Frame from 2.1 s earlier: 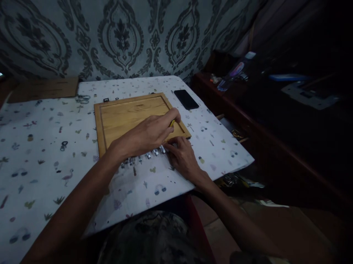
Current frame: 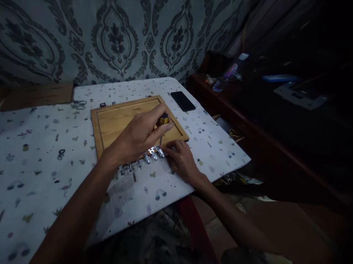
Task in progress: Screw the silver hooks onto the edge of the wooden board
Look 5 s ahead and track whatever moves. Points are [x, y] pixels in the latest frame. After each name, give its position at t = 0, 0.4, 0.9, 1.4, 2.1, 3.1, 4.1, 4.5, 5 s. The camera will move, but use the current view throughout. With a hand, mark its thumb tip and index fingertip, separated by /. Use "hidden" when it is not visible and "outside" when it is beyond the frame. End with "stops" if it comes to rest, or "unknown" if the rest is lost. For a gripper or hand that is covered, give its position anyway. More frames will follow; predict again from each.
yellow and black screwdriver: [163, 122] [159, 122] [161, 124] [163, 127] [167, 120] [170, 126] [170, 126] [169, 128] [165, 133]
left hand: [171, 126]/[168, 128] [166, 126]/[162, 127] [169, 126]/[163, 129] [170, 128]/[168, 129] [181, 113]/[168, 131] [178, 127]/[176, 127] [178, 128]/[175, 129] [175, 131]/[177, 133] [191, 118]/[181, 139]

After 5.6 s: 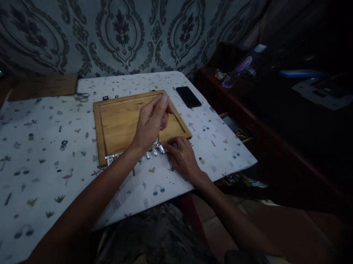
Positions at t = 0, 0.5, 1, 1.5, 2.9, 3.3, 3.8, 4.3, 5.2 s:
left hand: [166, 89]/[168, 113] [172, 97]/[170, 117] [171, 103]/[176, 109] [193, 106]/[192, 116] [171, 104]/[175, 110] [184, 113]/[189, 113] [184, 115]/[190, 115] [166, 99]/[169, 104] [181, 110]/[184, 113]

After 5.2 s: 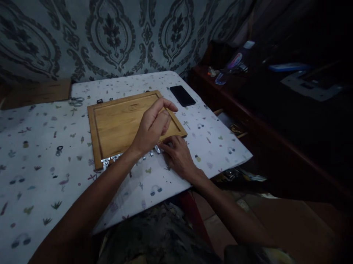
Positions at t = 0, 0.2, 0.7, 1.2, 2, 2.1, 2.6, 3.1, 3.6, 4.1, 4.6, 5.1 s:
yellow and black screwdriver: [156, 137] [157, 138] [159, 139] [154, 137] hidden hidden hidden hidden hidden hidden [161, 140] [165, 126]
left hand: [171, 109]/[174, 112] [173, 114]/[180, 111] [178, 120]/[185, 119] [163, 105]/[166, 102] [166, 112]/[170, 112] [170, 115]/[176, 113] [175, 105]/[171, 112] [196, 107]/[192, 117] [185, 103]/[183, 115] [181, 103]/[179, 114] [184, 103]/[186, 114] [183, 124]/[182, 119]

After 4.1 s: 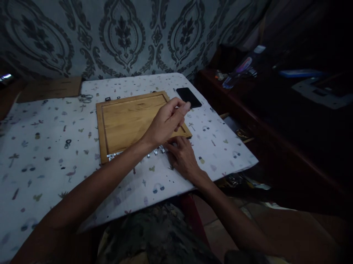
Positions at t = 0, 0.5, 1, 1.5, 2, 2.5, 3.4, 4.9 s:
yellow and black screwdriver: hidden [168, 138] [173, 125] [170, 115] [170, 116] [171, 118] hidden hidden
left hand: [190, 103]/[187, 114] [193, 103]/[194, 114] [191, 123]/[189, 119] [177, 117]/[178, 115] [176, 120]/[177, 118] [175, 121]/[177, 119] [183, 111]/[172, 125] [175, 109]/[179, 108]

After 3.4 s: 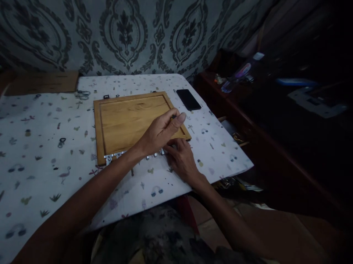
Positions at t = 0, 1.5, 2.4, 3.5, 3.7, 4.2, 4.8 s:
left hand: [188, 114]/[175, 128] [179, 111]/[184, 111] [180, 116]/[183, 117] [184, 127]/[193, 124] [192, 117]/[191, 124] [213, 110]/[199, 126] [205, 97]/[195, 118]

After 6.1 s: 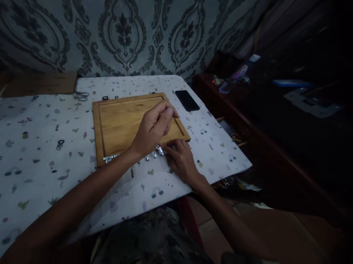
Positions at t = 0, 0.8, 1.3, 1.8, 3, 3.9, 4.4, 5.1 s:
yellow and black screwdriver: [159, 138] [165, 137] hidden hidden [139, 143] [143, 143] [187, 127] [172, 130]
left hand: [179, 106]/[175, 119] [194, 113]/[195, 119] [183, 107]/[185, 108] [195, 103]/[192, 112] [157, 107]/[152, 114] [144, 106]/[150, 115] [159, 132]/[162, 132] [159, 157]/[156, 148]
right hand: [168, 152]/[159, 146] [168, 152]/[158, 146] [168, 153]/[158, 146] [168, 152]/[158, 146] [171, 152]/[161, 145] [163, 148]/[159, 142] [173, 133]/[169, 135] [167, 141]/[168, 148]

